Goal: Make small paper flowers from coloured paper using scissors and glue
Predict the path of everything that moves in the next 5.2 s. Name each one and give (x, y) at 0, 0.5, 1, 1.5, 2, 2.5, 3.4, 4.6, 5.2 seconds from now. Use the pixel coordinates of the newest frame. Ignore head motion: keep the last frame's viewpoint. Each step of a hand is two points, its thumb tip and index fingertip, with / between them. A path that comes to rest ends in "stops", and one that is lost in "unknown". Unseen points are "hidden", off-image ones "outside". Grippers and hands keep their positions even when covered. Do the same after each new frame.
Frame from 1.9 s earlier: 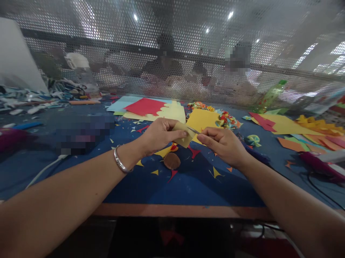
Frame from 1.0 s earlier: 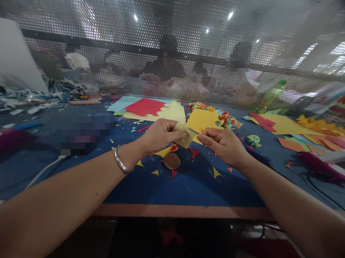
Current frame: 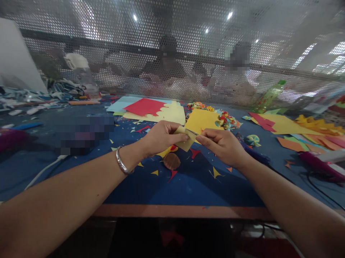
small pale yellow paper piece: (185, 140) (186, 141) (187, 143) (188, 144) (188, 146) (188, 147) (155, 132) stops
red-handled snip scissors: (196, 134) (195, 135) (195, 136) (194, 136) (194, 138) (194, 138) (197, 137) (203, 140) (203, 140)
left hand: (190, 139)/(190, 140) (191, 140)/(192, 140) (192, 144)/(194, 143) (193, 145)/(195, 145) (194, 147)/(195, 147) (194, 148)/(193, 149) (155, 128)/(157, 123) (192, 151)/(193, 152) (196, 144)/(192, 142)

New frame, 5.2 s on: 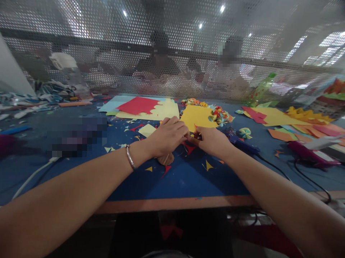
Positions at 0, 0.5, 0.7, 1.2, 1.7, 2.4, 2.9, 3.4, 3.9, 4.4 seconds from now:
red-handled snip scissors: (196, 135) (196, 136) (196, 136) (196, 135) (198, 134) (198, 136) (195, 133) (200, 127) (202, 125) (198, 133)
left hand: (188, 139)/(185, 138) (184, 143)/(186, 144) (183, 146)/(187, 144) (188, 136)/(184, 136) (181, 140)/(179, 142) (187, 148)/(178, 145) (178, 145)/(177, 146) (181, 141)/(179, 143) (181, 147)/(174, 146) (178, 136)/(173, 140)
right hand: (191, 138)/(197, 139) (190, 139)/(196, 139) (191, 140)/(195, 139) (190, 139)/(195, 139) (193, 138)/(200, 140) (191, 141)/(198, 143) (191, 140)/(191, 139) (196, 132)/(198, 130) (198, 129)/(199, 129) (193, 136)/(194, 137)

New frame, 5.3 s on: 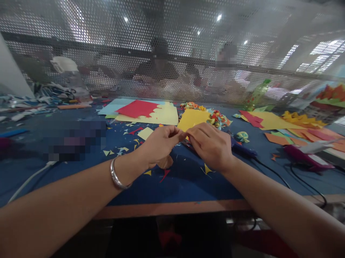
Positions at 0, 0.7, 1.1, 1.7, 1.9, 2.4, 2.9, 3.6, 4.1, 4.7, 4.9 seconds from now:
left hand: (188, 133)/(184, 139) (187, 130)/(183, 130) (184, 131)/(178, 127) (185, 133)/(178, 123) (185, 134)/(178, 122) (184, 134)/(177, 122) (185, 136)/(179, 125) (182, 139)/(180, 129) (184, 147)/(181, 131) (181, 145)/(182, 131) (181, 144)/(182, 131)
right hand: (191, 135)/(187, 135) (188, 141)/(183, 139) (186, 141)/(181, 140) (186, 136)/(187, 137) (185, 136)/(187, 135) (185, 137)/(186, 138) (183, 139)/(188, 137) (183, 139)/(185, 140) stops

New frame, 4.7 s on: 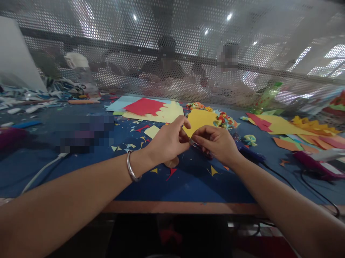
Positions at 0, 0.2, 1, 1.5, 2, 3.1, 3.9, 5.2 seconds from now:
thin yellow paper strip: (190, 140) (191, 140) (189, 137) (190, 138) (190, 138) (189, 136) (189, 133) (192, 136)
left hand: (189, 144)/(191, 130) (189, 143)/(190, 131) (190, 142)/(187, 132) (189, 142)/(185, 131) (190, 142)/(188, 133) (191, 140)/(192, 139) (191, 136)/(190, 135) (193, 138)/(192, 138)
right hand: (192, 138)/(194, 139) (192, 137)/(193, 139) (196, 132)/(197, 138) (195, 134)/(195, 138) (193, 137)/(193, 139) (195, 136)/(195, 137) (199, 130)/(199, 135) (196, 135)/(198, 137)

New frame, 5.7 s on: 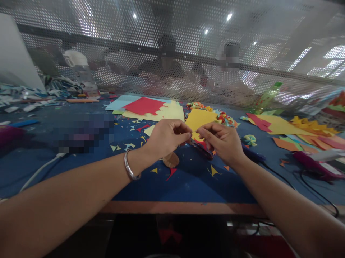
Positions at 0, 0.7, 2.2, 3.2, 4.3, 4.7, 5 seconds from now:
thin yellow paper strip: (192, 133) (192, 134) (192, 137) (188, 135) (170, 109) (163, 107) (163, 109)
left hand: (192, 137)/(192, 137) (189, 137)/(191, 137) (192, 139)/(191, 141) (191, 142)/(189, 135) (172, 112)/(169, 110) (165, 107)/(161, 106) (166, 110)/(162, 108)
right hand: (199, 130)/(199, 136) (195, 133)/(196, 137) (195, 135)/(196, 138) (192, 138)/(193, 141) (192, 146)/(191, 147) (180, 147)/(175, 143) (176, 140)/(171, 141)

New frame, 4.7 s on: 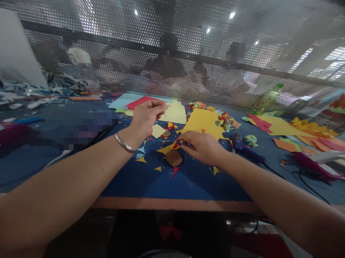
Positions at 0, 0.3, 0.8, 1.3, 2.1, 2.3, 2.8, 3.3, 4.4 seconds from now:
thin yellow paper strip: (167, 106) (167, 108) (164, 106) (162, 106) (173, 114) (174, 115) (177, 118) (176, 116) (182, 116)
bright yellow paper sheet: (203, 123) (203, 123) (203, 123) (203, 123) (203, 123) (203, 123) (200, 123) (197, 111) (195, 122)
thin blue quilling tool: hidden hidden hidden hidden hidden hidden hidden (225, 108) (205, 111)
left hand: (169, 107)/(165, 105) (169, 109)/(165, 108) (165, 107)/(162, 105) (163, 106)/(159, 105) (176, 116)/(173, 114) (177, 117)/(174, 114) (180, 120)/(175, 117) (178, 117)/(175, 114) (184, 117)/(181, 114)
right hand: (183, 146)/(178, 142) (179, 139)/(174, 140) (199, 125)/(196, 126) (218, 138)/(221, 142) (211, 143)/(212, 142) (211, 144)/(209, 145) (208, 135)/(207, 135) (228, 104)/(226, 107) (220, 104)/(211, 109)

